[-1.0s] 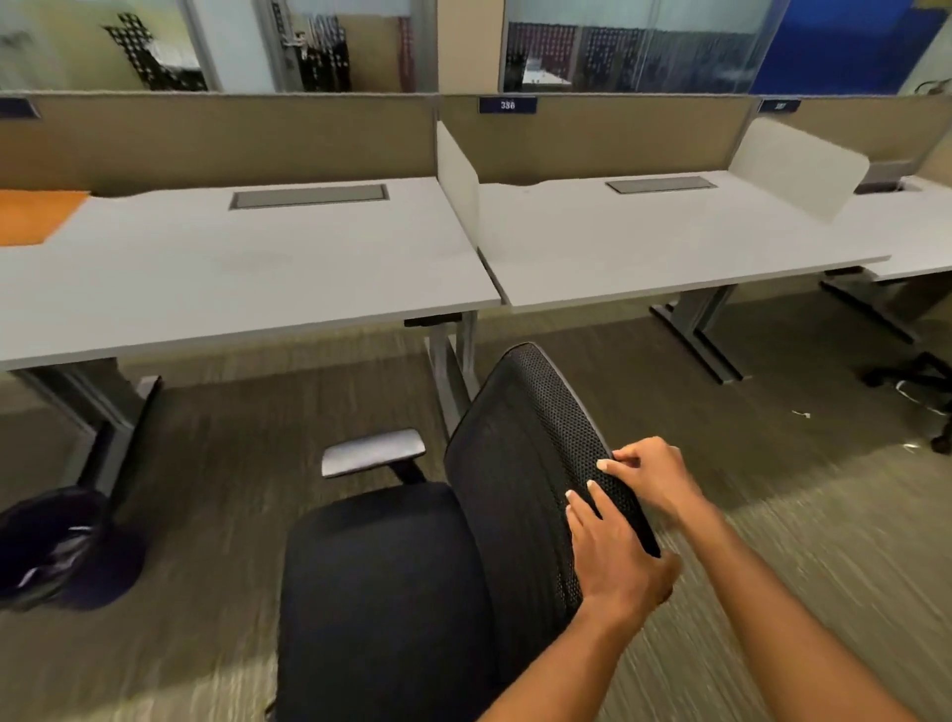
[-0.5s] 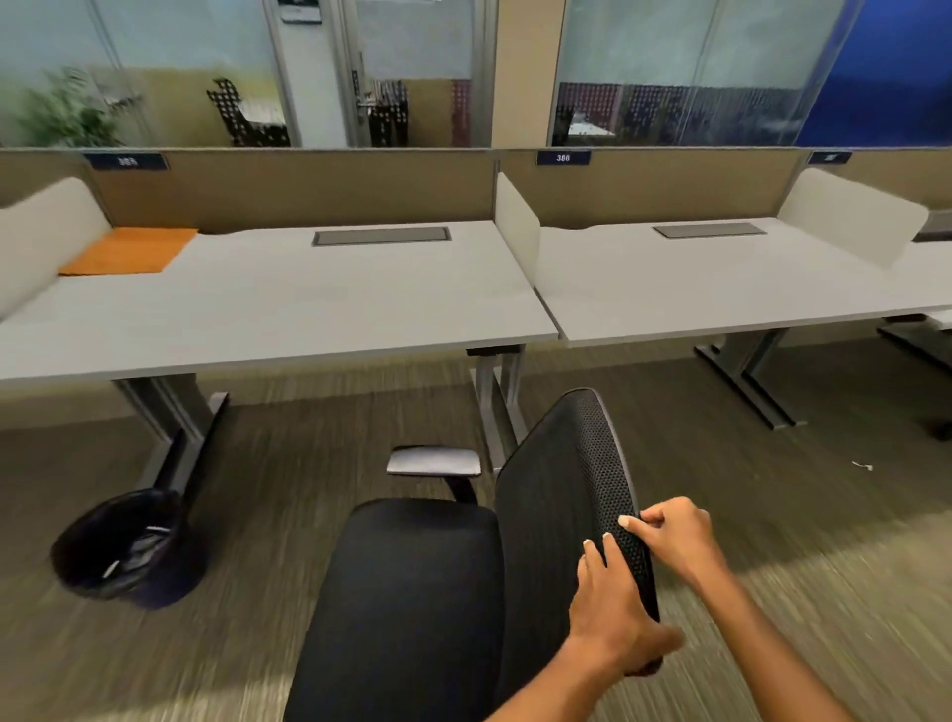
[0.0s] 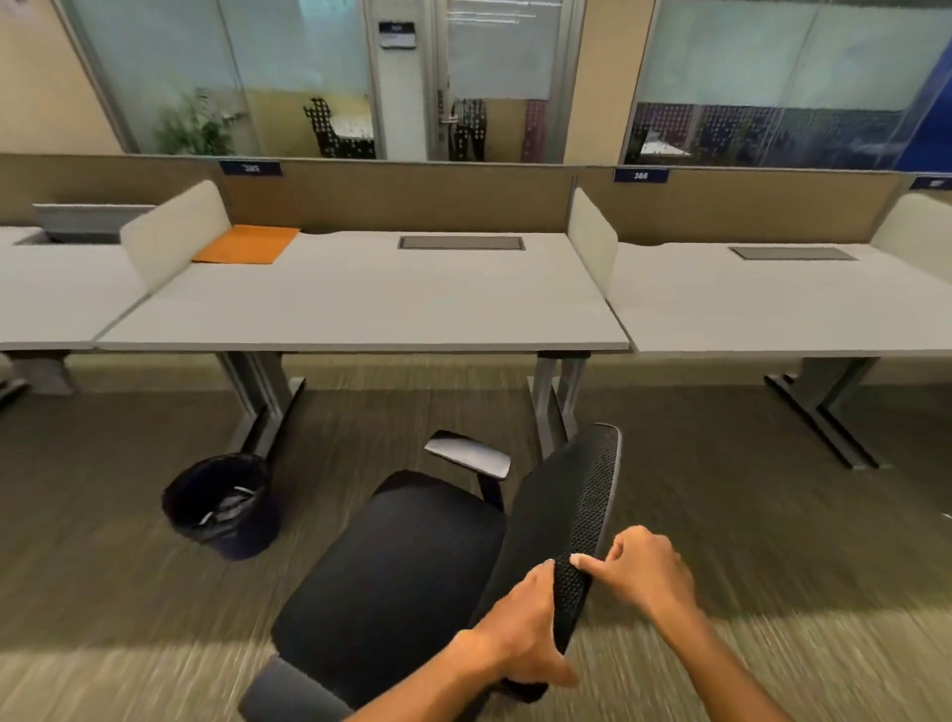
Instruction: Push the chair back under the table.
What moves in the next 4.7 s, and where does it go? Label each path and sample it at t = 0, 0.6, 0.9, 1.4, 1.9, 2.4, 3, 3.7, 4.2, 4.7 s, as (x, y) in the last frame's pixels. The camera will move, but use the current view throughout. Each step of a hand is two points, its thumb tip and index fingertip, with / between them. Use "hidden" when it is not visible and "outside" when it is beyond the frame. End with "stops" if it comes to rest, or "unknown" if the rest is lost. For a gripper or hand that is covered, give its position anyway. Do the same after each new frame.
black mesh-back office chair: (454, 573) (338, 628) (316, 633) (299, 616) (297, 561) (337, 448) (374, 369) (379, 343) stops
left hand: (581, 679)/(566, 570) (404, 626)/(380, 595) (333, 652)/(302, 697) (293, 642)/(245, 686) (282, 568)/(234, 601) (311, 445)/(282, 466) (336, 353)/(310, 371) (355, 322)/(337, 336) (354, 322)/(337, 336) (354, 331)/(340, 319)
right hand: (573, 554)/(615, 576) (429, 563)/(461, 565) (393, 589)/(437, 618) (389, 601)/(409, 629) (370, 563)/(405, 572) (383, 450)/(408, 457) (398, 354)/(413, 364) (409, 323)/(424, 331) (409, 324)/(425, 333) (397, 330)/(407, 332)

